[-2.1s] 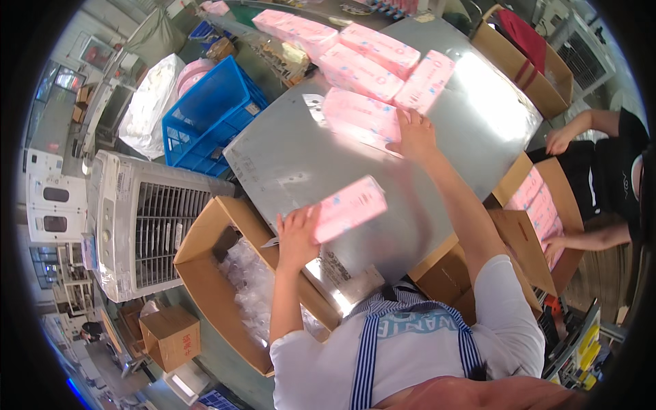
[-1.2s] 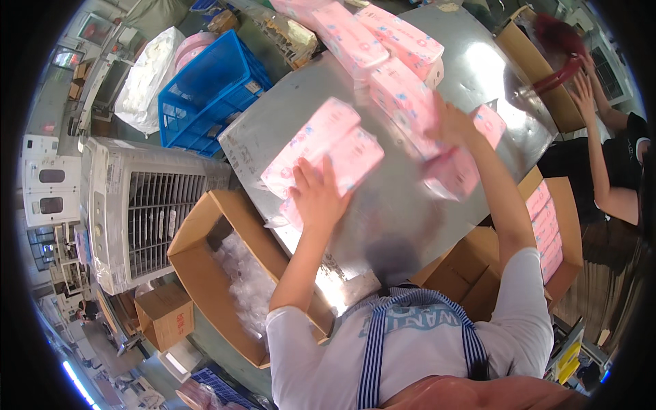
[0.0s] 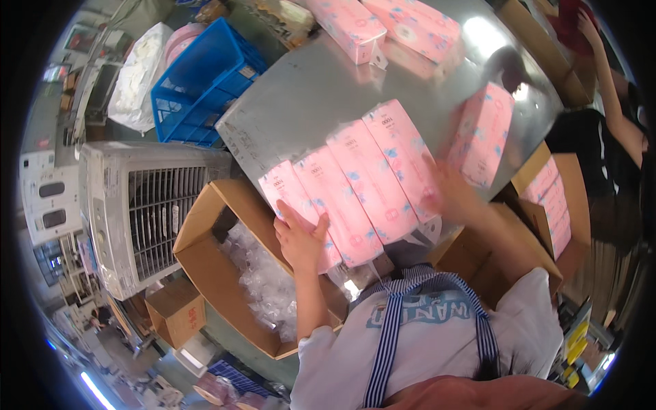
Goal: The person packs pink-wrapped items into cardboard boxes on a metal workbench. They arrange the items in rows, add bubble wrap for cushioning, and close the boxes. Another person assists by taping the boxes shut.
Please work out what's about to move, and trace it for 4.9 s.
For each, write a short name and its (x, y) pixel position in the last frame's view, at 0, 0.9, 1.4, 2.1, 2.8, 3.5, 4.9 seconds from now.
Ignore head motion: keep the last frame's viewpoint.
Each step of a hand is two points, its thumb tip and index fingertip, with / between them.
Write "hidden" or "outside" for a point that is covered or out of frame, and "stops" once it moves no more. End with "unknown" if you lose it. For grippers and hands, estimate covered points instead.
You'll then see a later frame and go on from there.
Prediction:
pink tissue pack: (338, 207) (331, 201) (337, 203) (468, 256) (456, 258) (464, 256) (464, 256)
pink tissue pack: (297, 213) (291, 210) (295, 204) (446, 233) (440, 241) (457, 246) (457, 246)
pink tissue pack: (372, 182) (363, 176) (372, 182) (485, 267) (464, 268) (472, 268) (472, 268)
pink tissue pack: (404, 159) (402, 155) (416, 168) (507, 280) (477, 279) stops
pink tissue pack: (484, 133) (479, 141) (467, 185) (531, 304) (494, 293) stops
left hand: (327, 219)/(278, 205) (293, 208)/(288, 201) (279, 196)/(296, 192) (469, 219)/(462, 222) (443, 276)/(450, 250) (295, 272)/(296, 267) (444, 260)/(444, 258)
right hand: (425, 201)/(426, 155) (461, 141)/(473, 122) (467, 157)/(447, 163) (529, 279)/(525, 280) (457, 293)/(477, 283) (440, 271)/(439, 262) (461, 264)/(459, 258)

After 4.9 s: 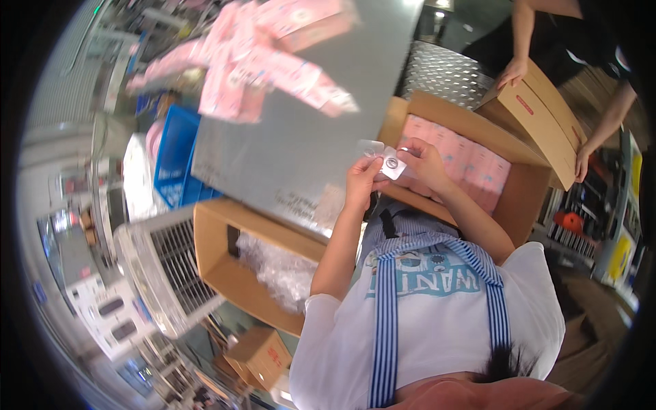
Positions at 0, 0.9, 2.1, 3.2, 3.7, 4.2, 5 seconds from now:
pink tissue pack: (297, 79) (297, 79) (297, 79) (431, 162) (437, 161) stops
pink tissue pack: (226, 87) (226, 87) (256, 93) (407, 149) (409, 155) stops
pink tissue pack: hidden hidden (264, 27) (264, 27) (273, 36) (322, 101) (329, 82)
pink tissue pack: hidden hidden (236, 128) (236, 128) (236, 128) (288, 98) (296, 91)
pink tissue pack: hidden hidden hidden (219, 55) (219, 55) (219, 55) (256, 87)
small clear plastic packet: (383, 161) (411, 169) hidden hidden hidden hidden hidden
left hand: (379, 161)/(382, 159) (278, 266)/(269, 269) (267, 123)/(238, 119) (401, 166)/(393, 144) (297, 78)/(294, 82) (293, 109)/(264, 93) (246, 87)/(271, 84)
right hand: (398, 154)/(398, 151) (410, 166)/(412, 159) (362, 86)/(362, 73) (434, 171)/(439, 165) (420, 133)/(417, 122) (340, 101)/(344, 79) (332, 44)/(343, 41)

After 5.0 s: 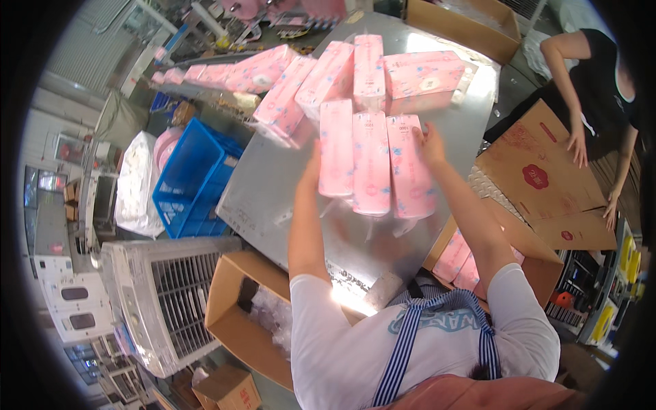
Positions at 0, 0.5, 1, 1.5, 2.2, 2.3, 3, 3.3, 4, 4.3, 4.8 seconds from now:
pink tissue pack: (409, 166) (465, 215) (544, 302) (514, 288) (543, 290) (543, 290) hidden hidden hidden hidden hidden
pink tissue pack: (371, 163) (418, 210) (525, 284) (504, 278) (535, 288) (535, 288) hidden hidden hidden hidden hidden
pink tissue pack: (336, 148) (381, 212) (513, 273) (505, 274) (525, 283) (525, 283) hidden hidden hidden hidden hidden
cardboard box with red logo: (494, 258) (494, 258) (494, 258) (494, 258) (538, 286) (537, 286) (549, 285) (552, 290) (611, 279) (620, 281) (618, 281)
left hand: (316, 139)/(339, 144) (344, 208)/(354, 201) (493, 259)/(497, 259) (471, 287)/(469, 280) (468, 251)/(469, 234) (463, 248)/(461, 230) (483, 257)/(473, 236) (474, 261)/(467, 246) (542, 243)/(537, 223) (555, 248)/(552, 227) (552, 270)/(547, 261)
right hand: (418, 127)/(423, 124) (485, 217)/(471, 202) (553, 303)/(545, 293) (517, 260)/(523, 260) (550, 293)/(553, 290) (545, 292)/(549, 289) (539, 259)/(545, 254) (529, 282)/(539, 279) (582, 258)/(587, 257) (580, 264)/(582, 261) (565, 284)/(560, 289)

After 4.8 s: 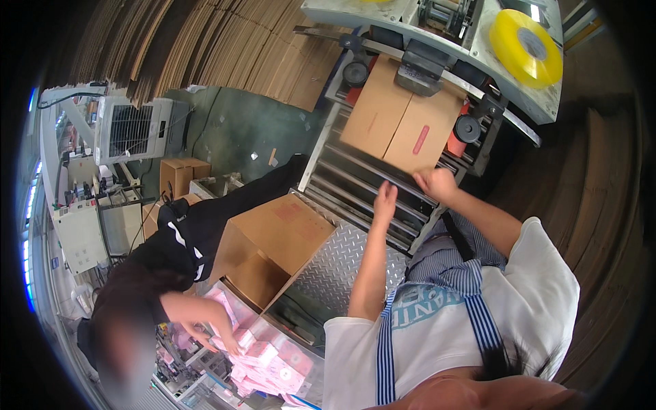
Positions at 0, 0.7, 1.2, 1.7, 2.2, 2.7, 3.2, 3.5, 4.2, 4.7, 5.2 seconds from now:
cardboard box with red logo: hidden hidden hidden hidden outside (353, 347) (332, 344) (338, 354) (339, 318) (342, 325) (355, 298)
left hand: (395, 187)/(386, 182) (376, 279)/(376, 275) (380, 278)/(380, 275) (407, 276)/(407, 271) (375, 342)/(345, 353) (327, 353)/(322, 352) (293, 338)/(292, 337) (295, 352)/(291, 353) (338, 333)/(333, 324) (315, 341)/(299, 337) (304, 322)/(289, 320)
right hand: (416, 175)/(424, 179) (429, 213)/(438, 215) unknown

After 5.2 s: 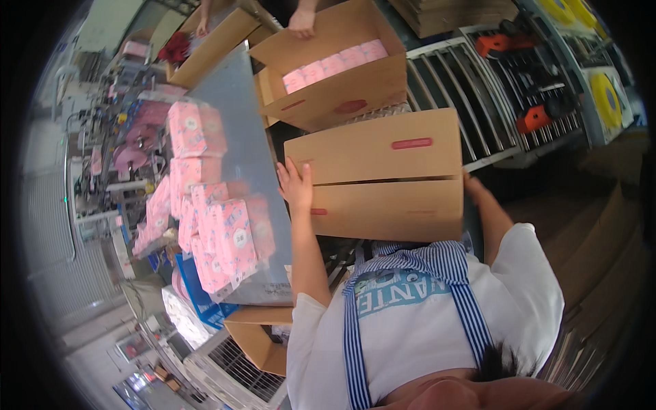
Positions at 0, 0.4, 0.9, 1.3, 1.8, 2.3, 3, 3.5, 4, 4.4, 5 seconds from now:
pink tissue pack: (233, 237) (233, 237) (233, 237) (233, 237) (240, 238) (253, 240) (334, 218) (374, 194) (380, 187) (353, 192) (353, 192)
pink tissue pack: hidden hidden hidden (211, 230) (215, 224) (240, 256) (309, 244) (348, 202) (336, 201) stops
pink tissue pack: hidden hidden hidden (211, 277) (211, 277) (225, 263) (284, 266) (325, 208) (317, 209) stops
pink tissue pack: hidden hidden hidden (208, 250) (208, 250) (208, 250) (208, 250) (208, 250) (208, 250) (208, 250) (232, 239)
pink tissue pack: hidden hidden hidden hidden hidden hidden hidden (182, 230) (182, 230) (175, 235) (230, 257)
cardboard box with red logo: (374, 177) (443, 152) (382, 181) (419, 182) (365, 196) (348, 198) stops
left hand: (306, 165)/(285, 159) (338, 177)/(356, 170) (309, 206)/(310, 209) (330, 207)/(322, 206) (217, 239)/(210, 236) (215, 269)/(216, 271) (248, 241)/(271, 238) (351, 224)/(338, 206) (268, 226)/(258, 209) (214, 232)/(195, 232) (256, 261)/(250, 249)
right hand: (467, 156)/(468, 160) (524, 137)/(516, 146) (450, 146)/(459, 115) (495, 135)/(497, 126) (400, 148)/(394, 128) (258, 245)/(256, 222) (315, 187)/(325, 199) (373, 197)/(383, 184) (384, 183)/(383, 168) (333, 192)/(326, 186) (268, 242)/(262, 215)

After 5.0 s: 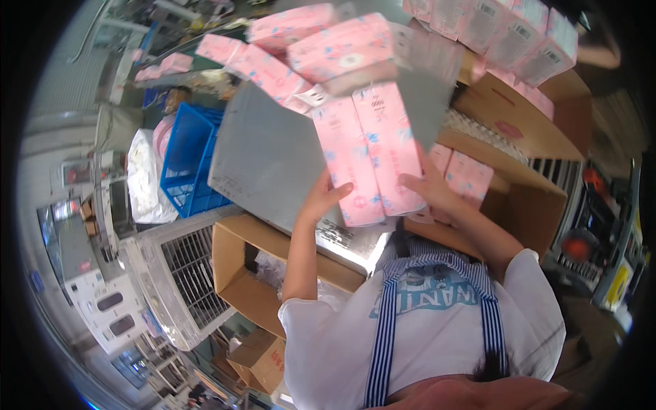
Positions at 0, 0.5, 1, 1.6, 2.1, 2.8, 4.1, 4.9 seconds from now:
pink tissue pack: (390, 149) (530, 219) (496, 208) (504, 206) stops
pink tissue pack: (346, 161) (497, 206) (486, 200) stops
pink tissue pack: (269, 75) (269, 75) (269, 75) (269, 75) (269, 75) (288, 94) (416, 180) (428, 172)
pink tissue pack: (341, 48) (341, 48) (341, 48) (341, 48) (341, 48) (341, 48) (467, 160) (460, 187)
small clear plastic packet: hidden hidden hidden (330, 290) (345, 223) hidden hidden hidden
left hand: (355, 184)/(344, 161) (492, 205)/(486, 205) (345, 214)/(338, 205) (339, 290)/(339, 291) (356, 231)/(358, 229) (361, 104)/(350, 94) (413, 208)/(400, 177) (444, 216)/(451, 196)
right hand: (403, 181)/(410, 145) (514, 233)/(536, 220) (495, 183)/(499, 180) (495, 194)/(495, 186) (425, 204)/(416, 192) (478, 188)/(470, 171) (485, 201)/(489, 153) (492, 197)/(491, 195)

